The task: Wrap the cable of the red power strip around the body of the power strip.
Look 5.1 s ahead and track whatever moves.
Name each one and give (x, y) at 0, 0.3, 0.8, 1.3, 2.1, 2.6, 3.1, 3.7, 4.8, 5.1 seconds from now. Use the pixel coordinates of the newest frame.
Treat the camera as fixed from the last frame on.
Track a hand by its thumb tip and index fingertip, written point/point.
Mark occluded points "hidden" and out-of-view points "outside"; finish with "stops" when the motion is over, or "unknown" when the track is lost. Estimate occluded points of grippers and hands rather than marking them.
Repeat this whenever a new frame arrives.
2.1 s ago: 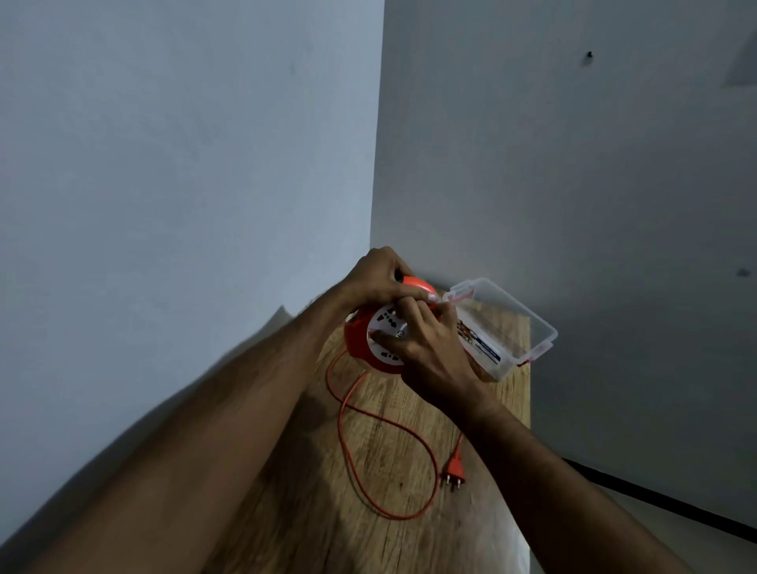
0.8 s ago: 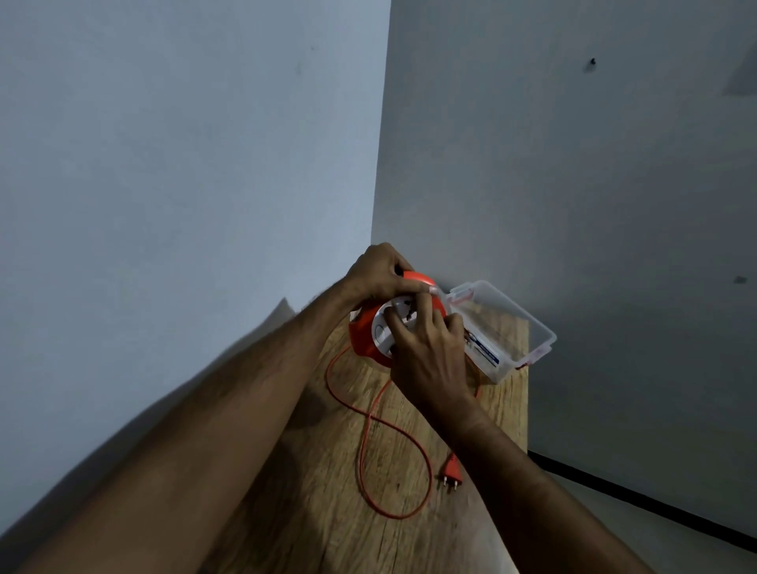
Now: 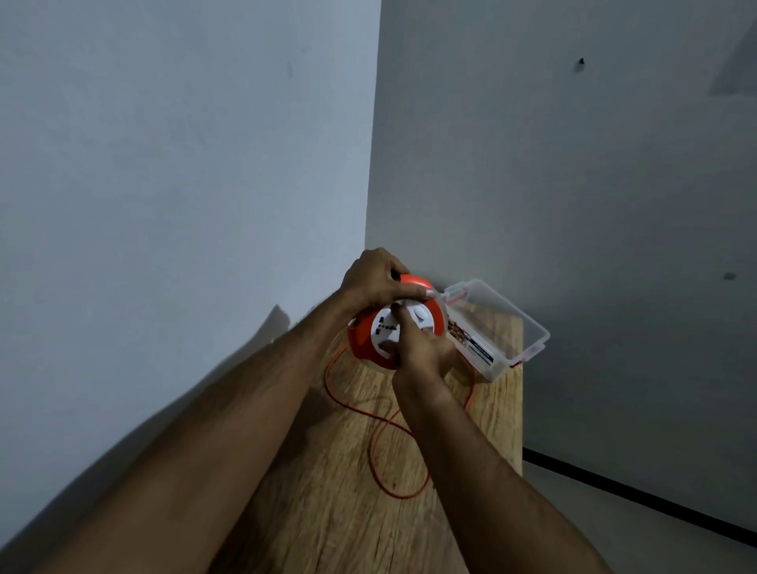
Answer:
red round power strip reel with cable: (399, 325) (389, 317) (394, 324) (400, 319) (398, 313) (392, 318) (405, 314) (401, 306) (402, 315) (397, 311)
left hand: (433, 290)/(405, 293) (421, 278)/(400, 282) (424, 286)/(406, 291) (431, 282)/(411, 279) (429, 274)/(410, 275) (430, 282)/(409, 283) (434, 275)/(414, 271) (429, 265)/(410, 262) (433, 281)/(411, 281) (425, 270)/(408, 269)
right hand: (392, 303)/(411, 326) (399, 320)/(412, 308) (379, 341)/(399, 301) (396, 299)/(420, 319) (411, 345)/(387, 318) (393, 343)/(385, 308) (397, 296)/(421, 310) (394, 332)/(404, 295) (411, 289)/(409, 315) (406, 315)/(423, 298)

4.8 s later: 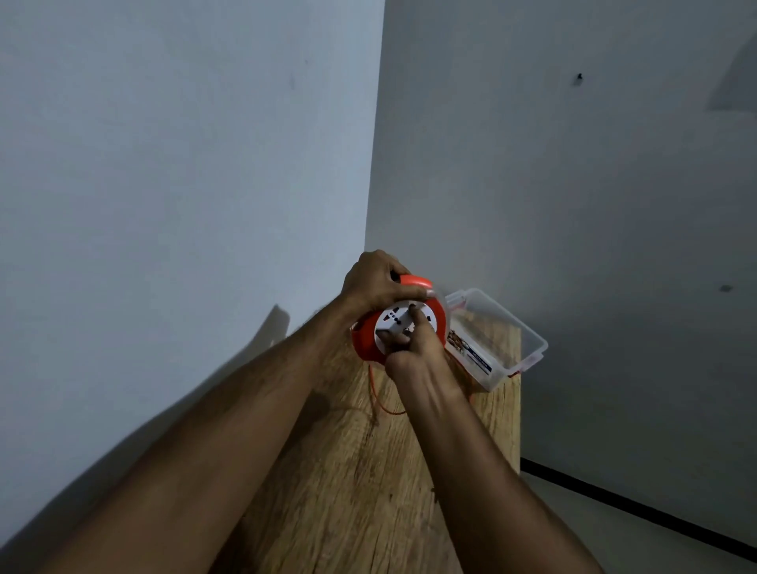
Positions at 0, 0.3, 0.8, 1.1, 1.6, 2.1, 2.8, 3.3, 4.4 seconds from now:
left hand: (433, 291)/(411, 290) (425, 280)/(407, 278) (431, 281)/(410, 275) (427, 280)/(406, 275) (430, 278)/(411, 272) (431, 275)/(414, 270) (435, 277)/(416, 270) (437, 280)/(415, 273) (432, 285)/(414, 284)
right hand: (410, 298)/(408, 324) (405, 324)/(423, 307) (378, 332)/(413, 301) (377, 313)/(410, 297) (419, 291)/(407, 312) (413, 344)/(395, 309) (390, 313)/(423, 292) (408, 294)/(408, 313) (394, 344)/(396, 304)

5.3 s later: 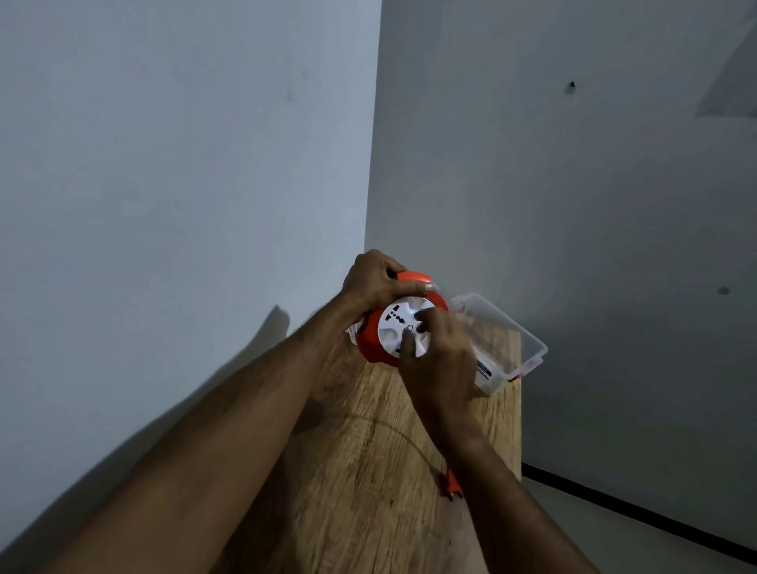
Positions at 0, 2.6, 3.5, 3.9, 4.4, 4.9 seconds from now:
red round power strip reel with cable: (402, 322) (413, 321) (352, 379) (320, 421) (304, 440) (303, 443)
left hand: (430, 282)/(413, 278) (425, 279)/(406, 284) (339, 339)/(335, 346) (300, 389)/(299, 384) (285, 413)/(284, 406) (287, 419)/(284, 413)
right hand: (406, 329)/(419, 314) (435, 312)/(428, 326) (386, 361)/(385, 362) (355, 398)/(355, 399) (338, 413)/(340, 413) (337, 418)/(338, 417)

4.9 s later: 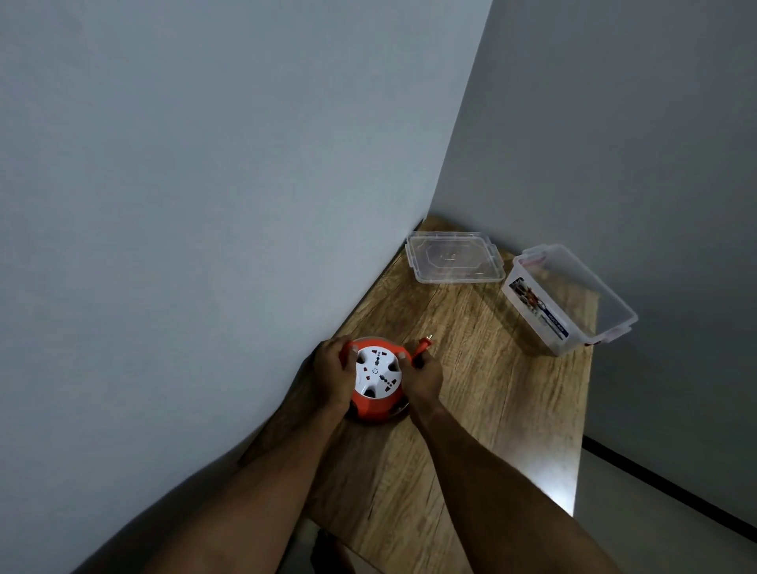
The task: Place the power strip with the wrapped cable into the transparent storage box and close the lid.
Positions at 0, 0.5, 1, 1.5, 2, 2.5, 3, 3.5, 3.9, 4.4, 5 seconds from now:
transparent plastic storage box: (565, 301) (565, 301) (565, 301) (565, 301) (565, 301) (563, 298) (555, 299) (552, 319) (543, 348) (534, 391) (538, 404)
left hand: (353, 347)/(349, 340) (348, 346)/(347, 334) (398, 296)/(396, 281) (502, 258)/(490, 242) (539, 247)/(527, 233) (550, 242)/(535, 248) (524, 253)/(512, 260) (516, 276)/(515, 275) (500, 301)/(501, 303) (481, 339)/(482, 340) (420, 301)/(415, 299)
right hand: (401, 353)/(401, 352) (404, 353)/(402, 355) (476, 322)/(488, 326) (584, 299)/(597, 307) (616, 303)/(634, 307) (610, 305)/(633, 300) (603, 306)/(621, 297) (606, 332)/(609, 316) (600, 363)/(604, 346) (592, 400)/(599, 380) (542, 339)/(565, 316)

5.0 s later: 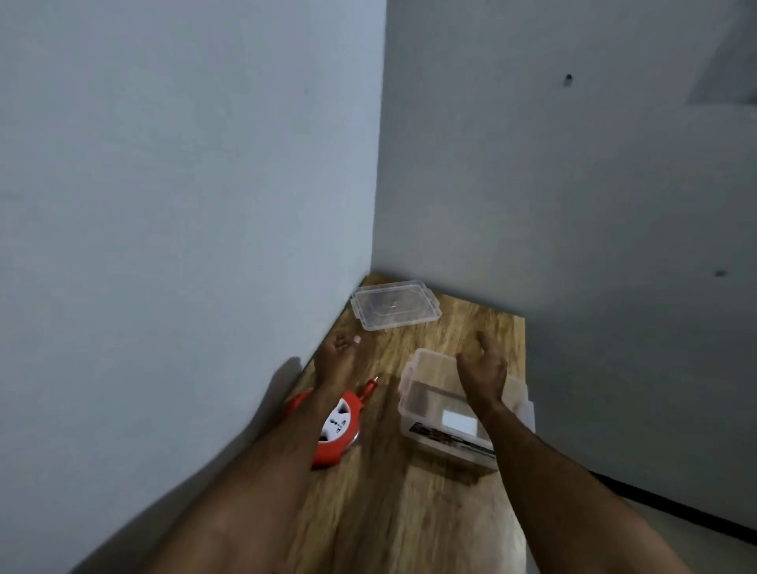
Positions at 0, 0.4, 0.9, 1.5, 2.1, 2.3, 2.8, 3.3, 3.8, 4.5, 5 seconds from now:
red round power strip reel with cable: (331, 426) (331, 426) (324, 421) (323, 421) (355, 355) (395, 348) (459, 381) (457, 399) (453, 407) (453, 409) (452, 413)
left hand: (356, 341)/(353, 341) (295, 371)/(284, 365) (299, 410)/(283, 400) (298, 419)/(282, 399) (331, 348)/(312, 330) (373, 338)/(356, 318) (436, 368)/(428, 343) (436, 387)/(434, 361) (438, 394)/(432, 364) (441, 392)/(433, 362) (435, 368)/(433, 344)
right hand: (460, 357)/(477, 335) (366, 371)/(378, 346) (336, 410)/(350, 399) (339, 409)/(351, 383) (371, 343)/(381, 323) (413, 338)/(425, 319) (480, 377)/(498, 362) (477, 399)/(499, 391) (470, 413)/(481, 411) (465, 411)/(482, 409) (481, 390)/(495, 403)

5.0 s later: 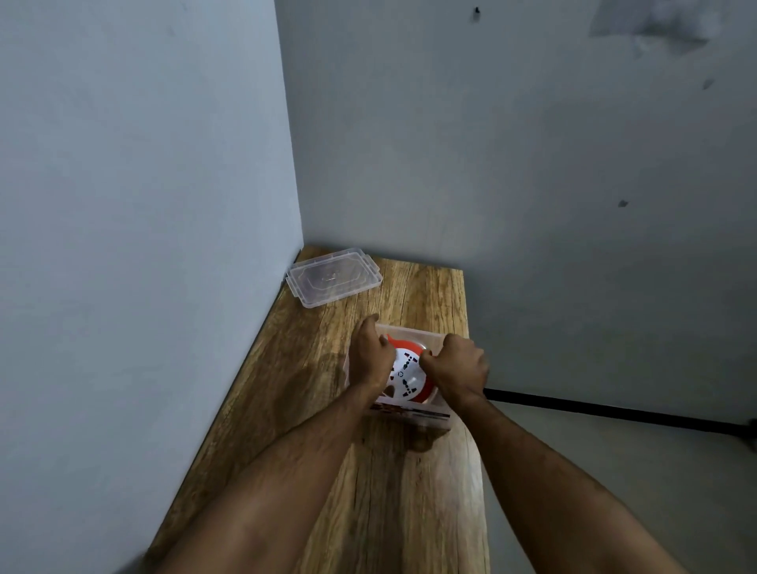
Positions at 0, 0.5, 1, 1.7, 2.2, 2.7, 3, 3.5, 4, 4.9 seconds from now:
transparent plastic box lid: (334, 277) (334, 277) (334, 277) (332, 271) (343, 264) (368, 264) (379, 276) (399, 285) (415, 308) (408, 362)
left hand: (379, 336)/(374, 313) (323, 284)/(302, 262) (305, 275)/(285, 265) (310, 276)/(287, 270) (315, 264)/(296, 258) (333, 262)/(318, 254) (338, 267)/(325, 261) (346, 281)/(340, 273) (358, 290)/(353, 301) (360, 340)/(350, 357)
right hand: (426, 350)/(440, 359) (399, 290)/(415, 270) (375, 260)/(384, 254) (360, 263)/(368, 264) (375, 260)/(380, 258) (410, 268)/(411, 261) (429, 280)/(431, 272) (470, 309)/(466, 285) (486, 309)/(474, 302) (465, 355)/(472, 363)

